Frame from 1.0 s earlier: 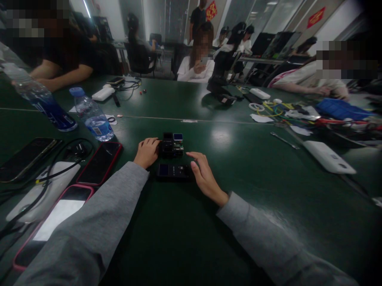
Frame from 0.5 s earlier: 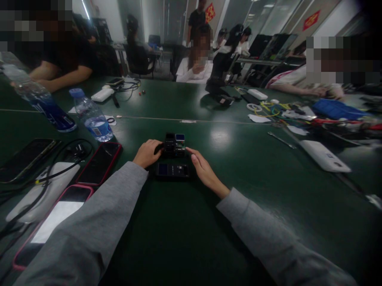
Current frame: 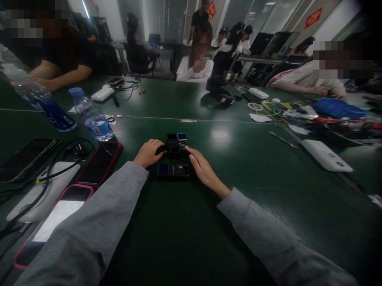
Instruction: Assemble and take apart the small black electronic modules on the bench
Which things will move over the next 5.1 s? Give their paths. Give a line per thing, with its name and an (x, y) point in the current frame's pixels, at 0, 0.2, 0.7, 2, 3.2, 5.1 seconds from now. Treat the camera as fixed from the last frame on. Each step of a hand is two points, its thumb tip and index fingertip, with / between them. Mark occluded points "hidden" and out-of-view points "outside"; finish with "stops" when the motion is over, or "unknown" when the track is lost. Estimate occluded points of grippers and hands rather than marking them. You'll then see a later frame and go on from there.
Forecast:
bare circuit board module with small screen: (183, 143) (183, 143) (183, 143) (188, 146) (363, 218) hidden
right hand: (192, 156)/(185, 147) (191, 156)/(185, 147) (191, 156)/(186, 148) (187, 160)/(189, 149) (271, 172)/(272, 158) unknown

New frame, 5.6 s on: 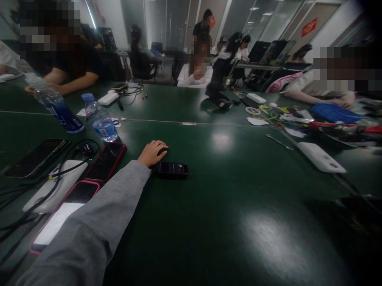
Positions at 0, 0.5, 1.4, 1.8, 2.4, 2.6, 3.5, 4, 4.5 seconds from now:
black handheld module with screen and buttons: hidden (315, 190) (178, 152) stops
left hand: (166, 152)/(168, 148) (166, 152)/(168, 148) (161, 153)/(167, 148) (163, 143)/(166, 141) (168, 149)/(169, 145) (168, 149)/(169, 146) (167, 148)/(168, 146) stops

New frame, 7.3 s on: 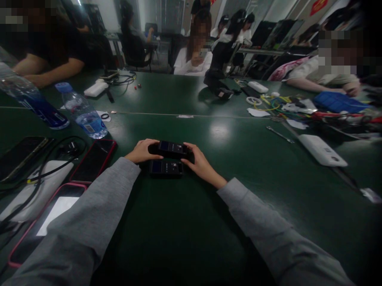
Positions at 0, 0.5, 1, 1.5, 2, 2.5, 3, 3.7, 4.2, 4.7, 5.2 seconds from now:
black handheld module with screen and buttons: (173, 149) (174, 147) (172, 145) (168, 139) stops
left hand: (162, 158)/(162, 143) (164, 150)/(163, 139) (163, 145)/(164, 136) (166, 144)/(159, 130) (165, 145)/(160, 130) (165, 146)/(162, 132) stops
right hand: (183, 159)/(183, 143) (182, 160)/(184, 144) (182, 149)/(182, 140) (171, 144)/(175, 133) (173, 144)/(175, 135) (172, 145)/(175, 136) (172, 146)/(175, 137) (171, 146)/(175, 136) (170, 146)/(178, 141) stops

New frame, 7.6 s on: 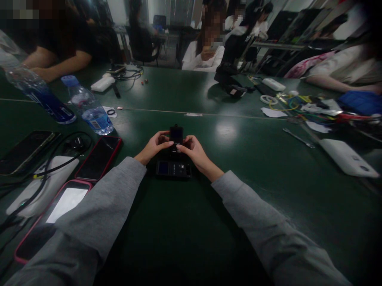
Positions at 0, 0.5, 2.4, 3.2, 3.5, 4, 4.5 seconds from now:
black handheld module with screen and buttons: (173, 170) (173, 170) (173, 170) (173, 170) (173, 170) (169, 169) (167, 186)
black handheld module with screen and buttons: (176, 139) (176, 139) (178, 139) (179, 138) (186, 139) (197, 142) (197, 142)
left hand: (173, 143)/(171, 133) (172, 143)/(170, 133) (174, 145)/(171, 134) (173, 143)/(172, 134) (168, 138)/(169, 132) stops

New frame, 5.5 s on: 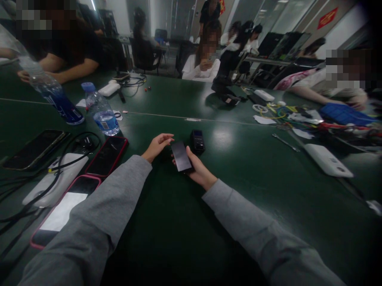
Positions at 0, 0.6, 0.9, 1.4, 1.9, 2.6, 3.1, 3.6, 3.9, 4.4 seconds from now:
black handheld module with screen and buttons: (181, 157) (186, 155) (186, 153) (184, 150) (182, 148) stops
left hand: (171, 140)/(173, 136) (176, 142)/(177, 139) (180, 156)/(179, 141) (180, 153)/(178, 138) (178, 150)/(176, 136) (178, 150)/(176, 136) (178, 151)/(177, 136) (179, 151)/(177, 136) (179, 151)/(175, 137) (178, 144)/(176, 139)
right hand: (185, 147)/(176, 149) (188, 146)/(190, 142) (188, 146)/(190, 141) (185, 148)/(188, 141) (183, 152)/(186, 144) (181, 153)/(185, 146) stops

